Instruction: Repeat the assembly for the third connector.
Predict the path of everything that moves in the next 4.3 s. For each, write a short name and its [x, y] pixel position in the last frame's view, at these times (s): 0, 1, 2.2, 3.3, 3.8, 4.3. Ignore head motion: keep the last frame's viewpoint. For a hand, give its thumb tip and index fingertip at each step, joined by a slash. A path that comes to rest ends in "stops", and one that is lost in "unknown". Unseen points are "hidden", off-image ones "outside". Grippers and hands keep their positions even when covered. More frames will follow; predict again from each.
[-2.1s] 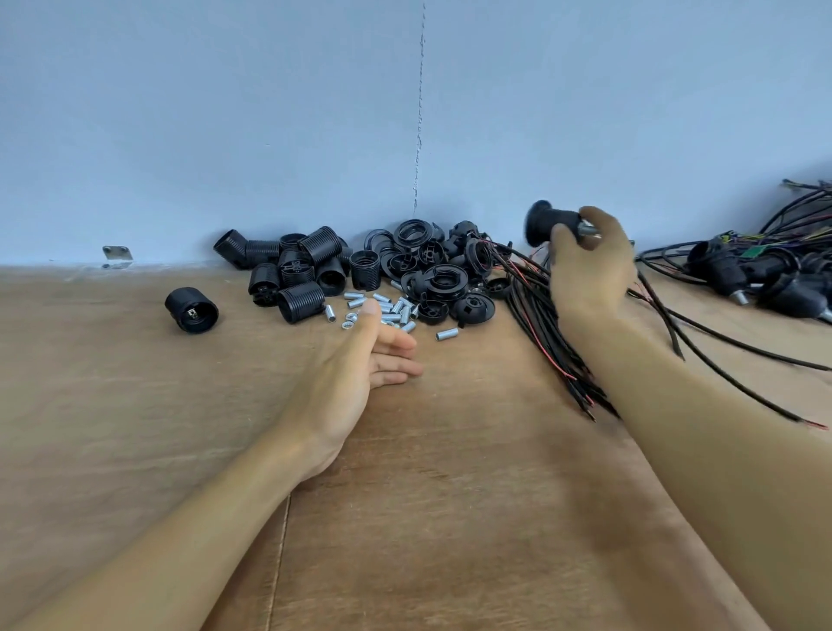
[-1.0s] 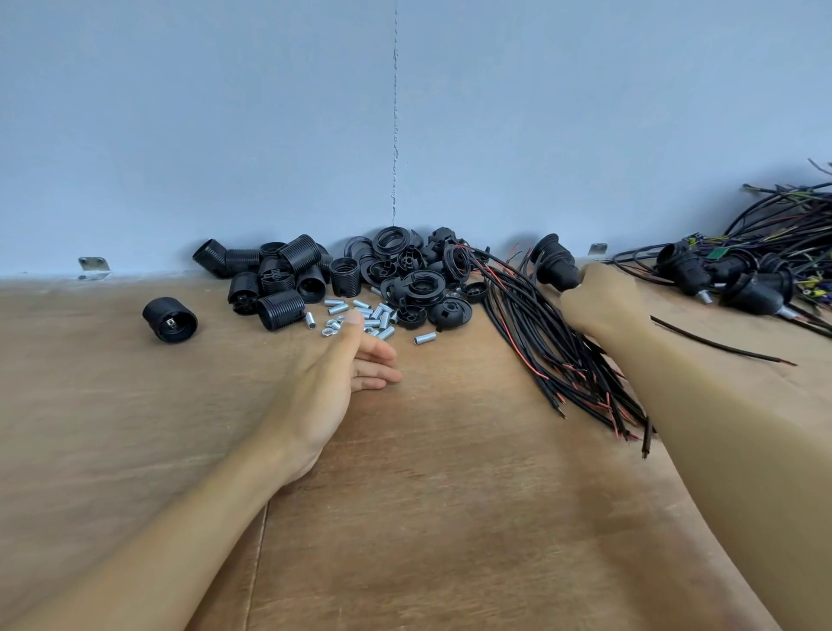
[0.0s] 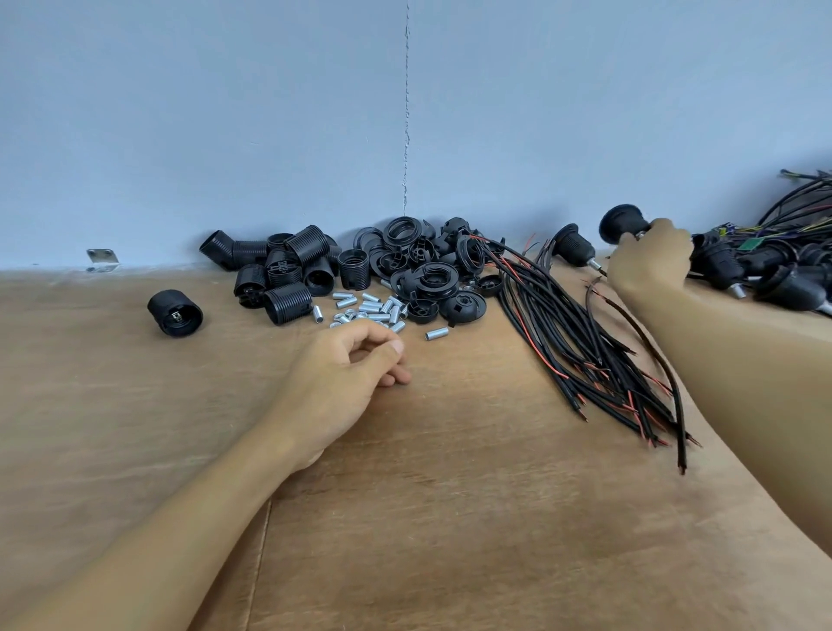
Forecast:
assembled black lamp socket with cable: [625, 225] [616, 249] stops
left hand: [394, 345]/[405, 352] [397, 346]/[410, 351] [395, 346]/[404, 348] [358, 343]/[360, 302] [358, 342]/[357, 312] [351, 342]/[361, 319]
right hand: [635, 237]/[650, 238] [543, 264]/[555, 284] [443, 292]/[463, 284] [430, 333]/[424, 319] [417, 313]/[412, 312] [381, 334]/[379, 334]

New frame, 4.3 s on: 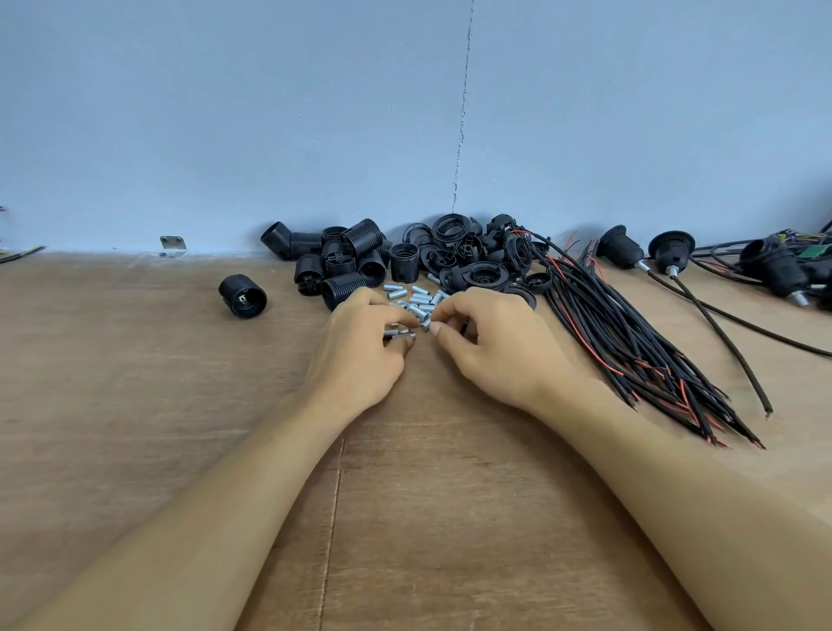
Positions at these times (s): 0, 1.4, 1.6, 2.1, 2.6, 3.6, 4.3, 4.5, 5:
silver threaded tube: hidden hidden [437, 342] [440, 310] [433, 310] [426, 305] [435, 308] [425, 306] [432, 313]
left hand: [404, 330]/[414, 309] [390, 332]/[399, 306] [392, 338]/[392, 332] [411, 309]/[426, 312] [409, 314]/[410, 304] [412, 312]/[422, 292] [423, 315]/[429, 297] stops
right hand: [436, 323]/[433, 322] [426, 338]/[409, 330] [419, 343]/[413, 336] [425, 316]/[417, 304] [431, 315]/[415, 285] [430, 310]/[427, 294] [451, 265]/[444, 311] [433, 292]/[437, 325] [442, 278]/[440, 328]

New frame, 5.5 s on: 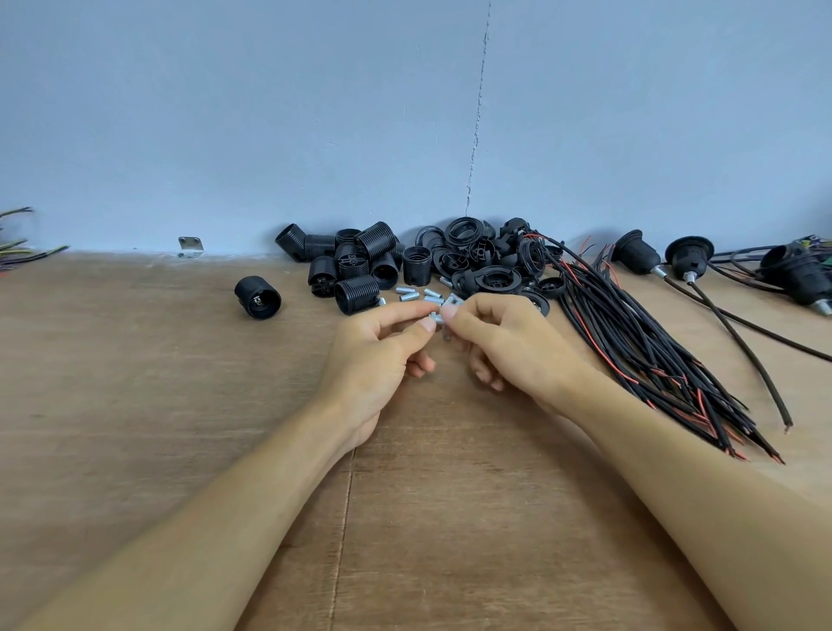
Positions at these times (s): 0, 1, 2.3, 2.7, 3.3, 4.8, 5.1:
small black socket cap: hidden [486, 325] [477, 319] [463, 316] [444, 323] [443, 333] [431, 339]
left hand: [431, 322]/[441, 304] [432, 320]/[439, 305] [424, 310]/[427, 303] [422, 312]/[422, 303] [430, 314]/[430, 306] [419, 322]/[436, 299] [419, 310]/[412, 304]
right hand: [443, 298]/[452, 339] [439, 311]/[449, 328] [466, 318]/[474, 309] [451, 330]/[463, 297] [441, 346]/[438, 279] [437, 349]/[432, 291] [421, 342]/[412, 316]

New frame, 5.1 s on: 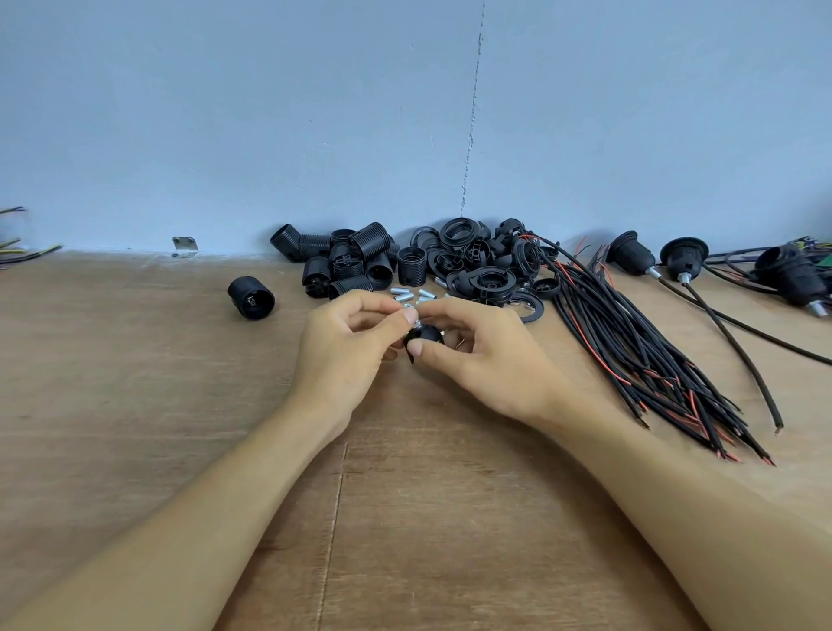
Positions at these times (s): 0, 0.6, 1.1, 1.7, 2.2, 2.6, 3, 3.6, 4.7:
small black socket cap: [424, 340] [419, 329] [409, 324] [407, 321] [410, 322] [418, 323] [414, 326] [420, 329] [430, 324]
silver threaded tube: [415, 320] [417, 306] [428, 319] [429, 320] [428, 320] [437, 323] [432, 324] [437, 328] [441, 307]
left hand: [411, 310]/[405, 305] [416, 308]/[422, 303] [419, 344]/[415, 296] [417, 332]/[412, 302] [421, 334]/[410, 305] [425, 338]/[424, 307] [424, 338]/[424, 306] [431, 341]/[435, 312] [426, 295]/[442, 329]
right hand: [413, 343]/[405, 317] [419, 331]/[411, 311] [434, 319]/[428, 313] [436, 321]/[433, 312] [435, 319]/[436, 317] [446, 292]/[455, 350] [439, 311]/[446, 341] [438, 320]/[446, 327] [446, 298]/[449, 315]

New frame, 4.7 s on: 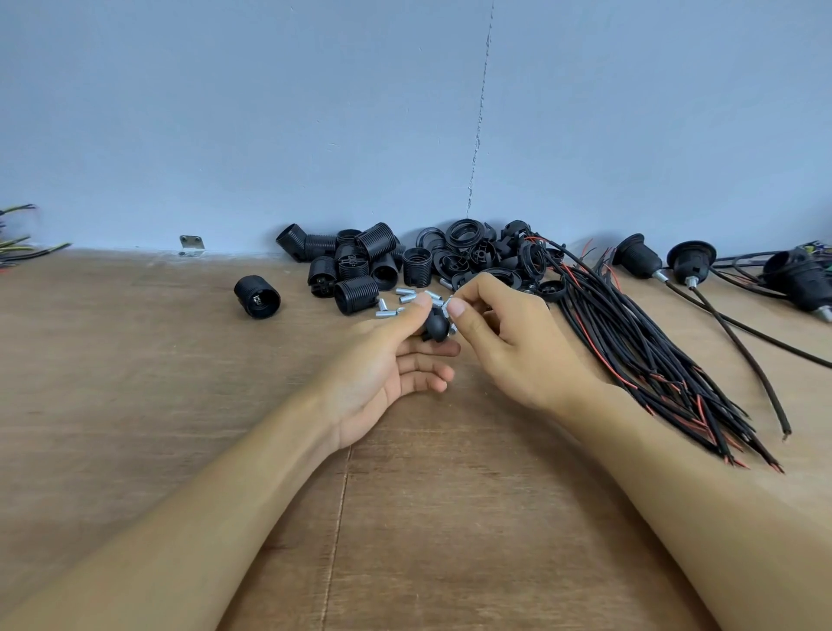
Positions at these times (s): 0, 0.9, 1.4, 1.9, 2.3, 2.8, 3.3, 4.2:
small black socket cap: [435, 325] [435, 321] [420, 324] [429, 335] [433, 339] stops
left hand: [432, 296]/[447, 330] [457, 345]/[450, 299] [455, 338]/[434, 304] [455, 350]/[439, 307] [460, 353]/[444, 308] [459, 355]/[447, 311] stops
right hand: [452, 300]/[455, 316] [452, 302]/[478, 342] [453, 312]/[459, 336] [579, 327]/[588, 312] [581, 325]/[591, 316] [597, 252]/[588, 230] [573, 314]/[585, 297] [594, 258]/[601, 247]

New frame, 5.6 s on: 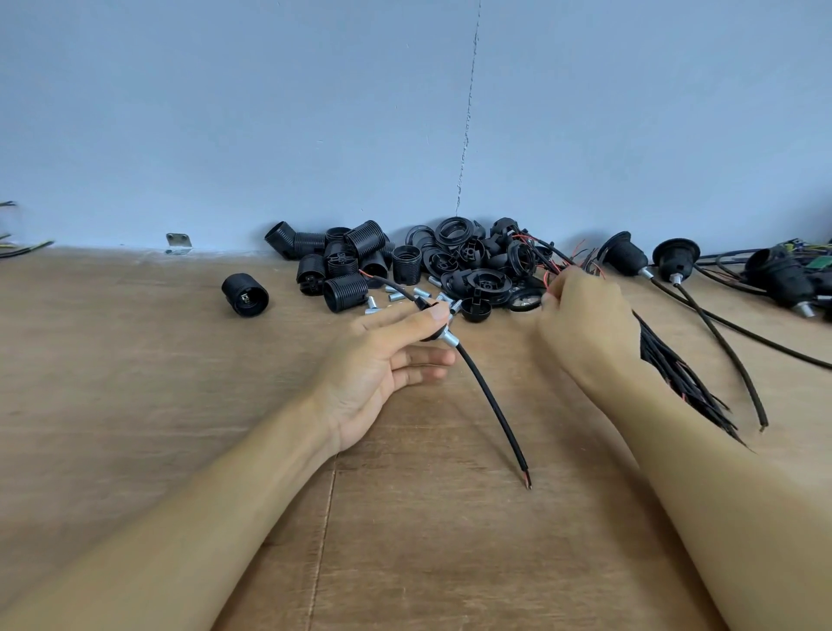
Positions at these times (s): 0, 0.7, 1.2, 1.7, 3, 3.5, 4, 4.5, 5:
small black socket cap: [434, 327] [436, 327] [436, 326] [438, 324] hidden hidden [413, 333] [406, 316] [401, 297]
silver threaded tube: [450, 338] [452, 339] [452, 340] [454, 341] hidden hidden hidden hidden [424, 294]
small silver nut: [445, 333] [446, 336] [446, 337] [449, 337] hidden hidden hidden hidden [414, 294]
short black cable: [467, 358] [467, 360] [469, 360] [470, 359] hidden hidden [403, 392] [412, 330] [411, 320]
thin red wire: [551, 268] [605, 217] [522, 246] [544, 234] [285, 197] [213, 274] [137, 355] stops
right hand: [553, 298]/[550, 298] [603, 227]/[591, 225] [523, 262]/[508, 257] [541, 240]/[540, 237] [325, 271]/[328, 275] unknown

